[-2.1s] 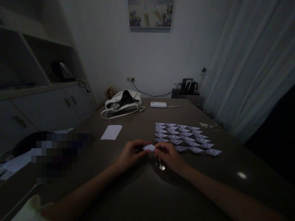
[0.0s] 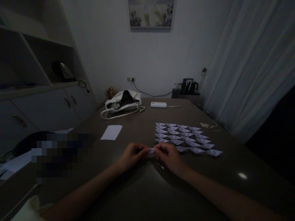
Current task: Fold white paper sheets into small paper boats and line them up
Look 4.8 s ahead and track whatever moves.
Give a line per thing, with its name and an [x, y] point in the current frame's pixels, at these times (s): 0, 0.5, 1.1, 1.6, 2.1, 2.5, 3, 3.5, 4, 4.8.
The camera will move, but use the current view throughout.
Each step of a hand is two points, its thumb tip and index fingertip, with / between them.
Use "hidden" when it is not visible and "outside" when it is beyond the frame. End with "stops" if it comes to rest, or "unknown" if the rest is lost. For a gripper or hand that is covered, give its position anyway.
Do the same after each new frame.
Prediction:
left hand: [151, 149]/[151, 157] [150, 147]/[147, 156] [152, 151]/[151, 157] [151, 151]/[150, 158] [151, 151]/[149, 159] [150, 152]/[149, 159] [149, 154]/[149, 157] [149, 153]/[148, 156] [148, 155]/[148, 157] [151, 151]/[150, 153]

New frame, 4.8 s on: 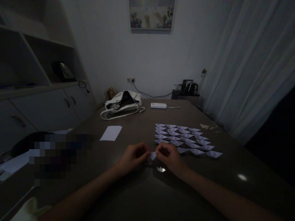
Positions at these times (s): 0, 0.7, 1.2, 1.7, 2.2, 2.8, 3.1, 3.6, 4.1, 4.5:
left hand: [151, 153]/[150, 154] [150, 152]/[148, 155] [149, 150]/[148, 154] [150, 152]/[149, 155] [150, 155]/[150, 158] [148, 152]/[146, 155] [150, 153]/[149, 155] [151, 153]/[149, 156] [151, 153]/[146, 160] [151, 156]/[148, 161]
right hand: [156, 152]/[157, 155] [155, 152]/[156, 155] [156, 150]/[157, 153] [152, 153]/[152, 155] [152, 155]/[152, 157] [150, 156]/[153, 159] [151, 156]/[153, 160] [152, 154]/[154, 158] [152, 156]/[154, 160] [152, 157]/[154, 160]

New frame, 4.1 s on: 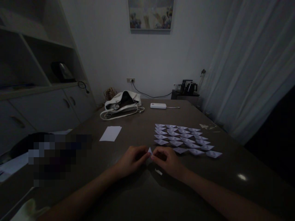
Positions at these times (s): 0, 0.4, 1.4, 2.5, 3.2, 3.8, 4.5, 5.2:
left hand: [150, 153]/[146, 160] [151, 156]/[147, 162] [151, 158]/[146, 165] [152, 160]/[148, 168] [152, 158]/[148, 166] [151, 155]/[147, 164] [150, 155]/[149, 162] [149, 160]/[149, 164]
right hand: [151, 156]/[153, 161] [151, 157]/[154, 161] [152, 158]/[154, 161] [150, 156]/[153, 165] [150, 156]/[153, 164] [151, 157]/[154, 164] [151, 154]/[151, 158] [150, 155]/[150, 155]

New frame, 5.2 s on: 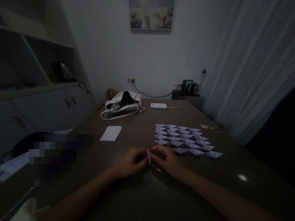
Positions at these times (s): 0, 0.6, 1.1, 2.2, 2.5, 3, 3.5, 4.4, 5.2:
small folded white paper: [149, 156] [148, 155] [149, 156] [152, 156] [153, 154] [157, 157] [158, 156] [157, 157] [154, 155]
left hand: [149, 160]/[149, 164] [148, 160]/[146, 165] [150, 160]/[147, 167] [150, 162]/[150, 168] [152, 159]/[150, 167] [153, 163]/[151, 171] [153, 162]/[153, 170] [151, 161]/[149, 169] [152, 156]/[147, 167]
right hand: [150, 155]/[150, 155] [149, 158]/[153, 162] [149, 161]/[154, 167] [149, 159]/[154, 166] [151, 157]/[154, 165] [150, 160]/[157, 175] [151, 157]/[156, 173] [149, 160]/[155, 175] [150, 158]/[154, 176]

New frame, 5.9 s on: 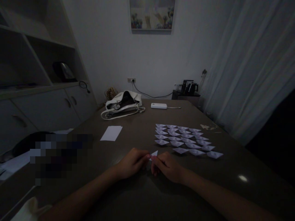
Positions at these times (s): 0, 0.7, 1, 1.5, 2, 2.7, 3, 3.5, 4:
small folded white paper: [154, 155] [154, 163] [154, 162] [153, 157] [152, 152] [151, 154] stops
left hand: [151, 155]/[146, 167] [153, 160]/[150, 170] [153, 159]/[150, 170] [151, 156]/[148, 167] [150, 150]/[149, 160] [151, 154]/[156, 151] stops
right hand: [151, 157]/[152, 175] [152, 155]/[153, 176] [153, 154]/[151, 175] [153, 153]/[151, 171] [152, 155]/[152, 166] [152, 153]/[148, 160] [152, 152]/[151, 155] [153, 152]/[154, 155] [152, 153]/[153, 156]

